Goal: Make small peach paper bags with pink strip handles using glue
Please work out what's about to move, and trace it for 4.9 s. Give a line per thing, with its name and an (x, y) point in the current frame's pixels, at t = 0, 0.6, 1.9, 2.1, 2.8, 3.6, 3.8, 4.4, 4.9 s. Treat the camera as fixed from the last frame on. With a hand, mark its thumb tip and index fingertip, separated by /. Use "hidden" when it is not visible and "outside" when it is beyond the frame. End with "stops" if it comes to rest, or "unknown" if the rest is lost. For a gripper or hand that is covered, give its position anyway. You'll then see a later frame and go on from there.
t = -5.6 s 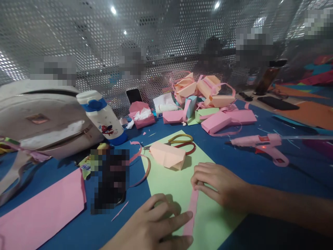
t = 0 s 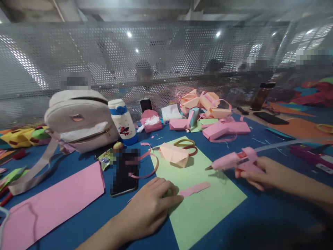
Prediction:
pink paper strip: (195, 189) (185, 194) (186, 195) (187, 194) (192, 191) stops
pink hot glue gun: (237, 156) (202, 177) (202, 176) (205, 174) (215, 171) (227, 166) stops
left hand: (169, 202)/(186, 198) (169, 204)/(186, 201) stops

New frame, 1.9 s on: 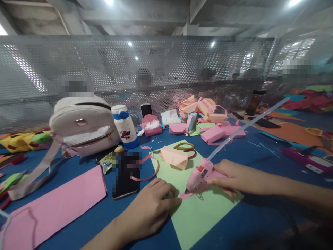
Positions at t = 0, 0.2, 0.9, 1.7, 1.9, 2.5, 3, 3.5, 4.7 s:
pink paper strip: (186, 195) (188, 194) (192, 192) (194, 190) (194, 190) (194, 190) (194, 190) (194, 190) (183, 196)
pink hot glue gun: (201, 176) (204, 174) (213, 171) (224, 167) (225, 166) (228, 166) (225, 166) (219, 168) (198, 176)
right hand: (206, 181)/(226, 194) (207, 179)/(233, 195) (216, 176)/(244, 195) (227, 174)/(257, 189) (229, 174)/(261, 191) (232, 174)/(262, 190) (229, 174)/(252, 189) (223, 175)/(248, 189) (202, 181)/(220, 187)

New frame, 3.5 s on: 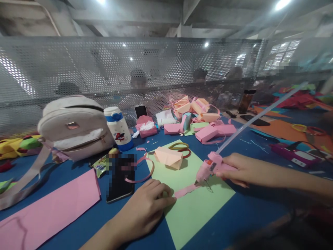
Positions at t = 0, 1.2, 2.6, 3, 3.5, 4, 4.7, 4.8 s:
pink paper strip: (187, 190) (177, 196) (183, 192) (186, 190) stops
pink hot glue gun: (210, 166) (188, 175) (197, 171) (205, 168) (209, 167) (214, 166) (217, 167) (217, 168)
right hand: (214, 173)/(238, 185) (194, 180)/(211, 184) (202, 174)/(221, 183) (208, 172)/(230, 182) (212, 171)/(238, 183) (216, 171)/(241, 181) (219, 172)/(237, 182) (220, 173)/(237, 183)

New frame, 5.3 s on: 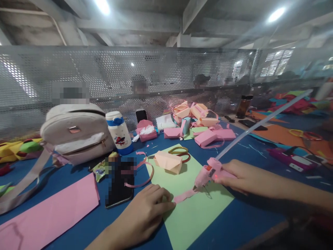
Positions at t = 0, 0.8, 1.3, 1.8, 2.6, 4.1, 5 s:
pink paper strip: (187, 195) (187, 194) (189, 193) (189, 193) (193, 190) (186, 186) (186, 189)
pink hot glue gun: (209, 172) (222, 151) (234, 152) (237, 151) stops
left hand: (161, 208)/(178, 208) (161, 206)/(178, 207) (162, 204)/(179, 206) (169, 202)/(178, 203) (178, 198)/(183, 197) (178, 193)/(180, 193) (177, 194)/(180, 195)
right hand: (212, 176)/(229, 186) (223, 156)/(230, 165) (231, 157)/(231, 161) (251, 178)/(248, 172) (216, 183)/(211, 187) (190, 184)/(194, 186) (190, 181)/(193, 186)

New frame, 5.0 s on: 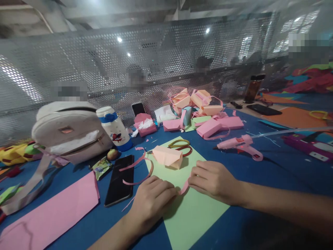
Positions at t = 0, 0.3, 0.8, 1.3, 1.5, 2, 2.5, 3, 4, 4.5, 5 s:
pink paper strip: (185, 187) (188, 186) (197, 183) (195, 183) (181, 181) (169, 177) (168, 177) (169, 178) (166, 168) (176, 173) (178, 166)
small peach paper bag: (168, 156) (168, 156) (168, 159) (167, 163) (165, 169) (168, 175) (169, 175) (169, 175) (165, 166) (172, 167) (175, 161)
left hand: (175, 193)/(178, 194) (158, 172)/(161, 167) (154, 156)/(166, 152) (159, 148)/(156, 157) (159, 156)/(153, 164) (161, 160)/(157, 169) (162, 160)/(157, 169) (162, 160)/(163, 166) (157, 156)/(158, 162) (158, 161)/(166, 156) (165, 156)/(156, 144)
right hand: (189, 178)/(193, 183) (192, 180)/(193, 181) (199, 179)/(199, 181) (197, 172)/(197, 178) (187, 171)/(186, 176) (170, 172)/(169, 167) (170, 175)/(168, 169) (171, 171)/(168, 168) (171, 152)/(170, 146) (182, 173)/(175, 150) (183, 162)/(181, 151)

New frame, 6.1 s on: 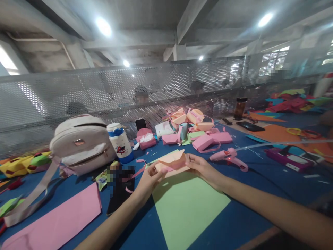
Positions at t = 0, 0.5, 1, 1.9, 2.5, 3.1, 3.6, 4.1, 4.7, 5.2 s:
pink paper strip: (171, 167) (172, 176) (177, 172) (179, 179) (177, 180) (173, 180) (170, 181) (172, 183) (172, 183) (170, 180)
small peach paper bag: (171, 164) (173, 169) (177, 168) (177, 175) (175, 178) (171, 177) (169, 180) (171, 183) (171, 183) (170, 180)
left hand: (168, 167)/(166, 163) (175, 176)/(164, 160) (164, 163)/(156, 166) (177, 176)/(174, 165) (179, 175)/(181, 175) (177, 174)/(176, 173) (174, 170)/(174, 174) (178, 174)/(179, 169) (177, 174)/(177, 172) (173, 170)/(174, 174)
right hand: (184, 161)/(187, 163) (180, 173)/(180, 164) (182, 163)/(181, 156) (182, 168)/(178, 158) (182, 167)/(180, 155) (181, 172)/(180, 154) (185, 177)/(173, 175) (183, 178)/(173, 169) (183, 183)/(172, 178) (182, 196)/(173, 195)

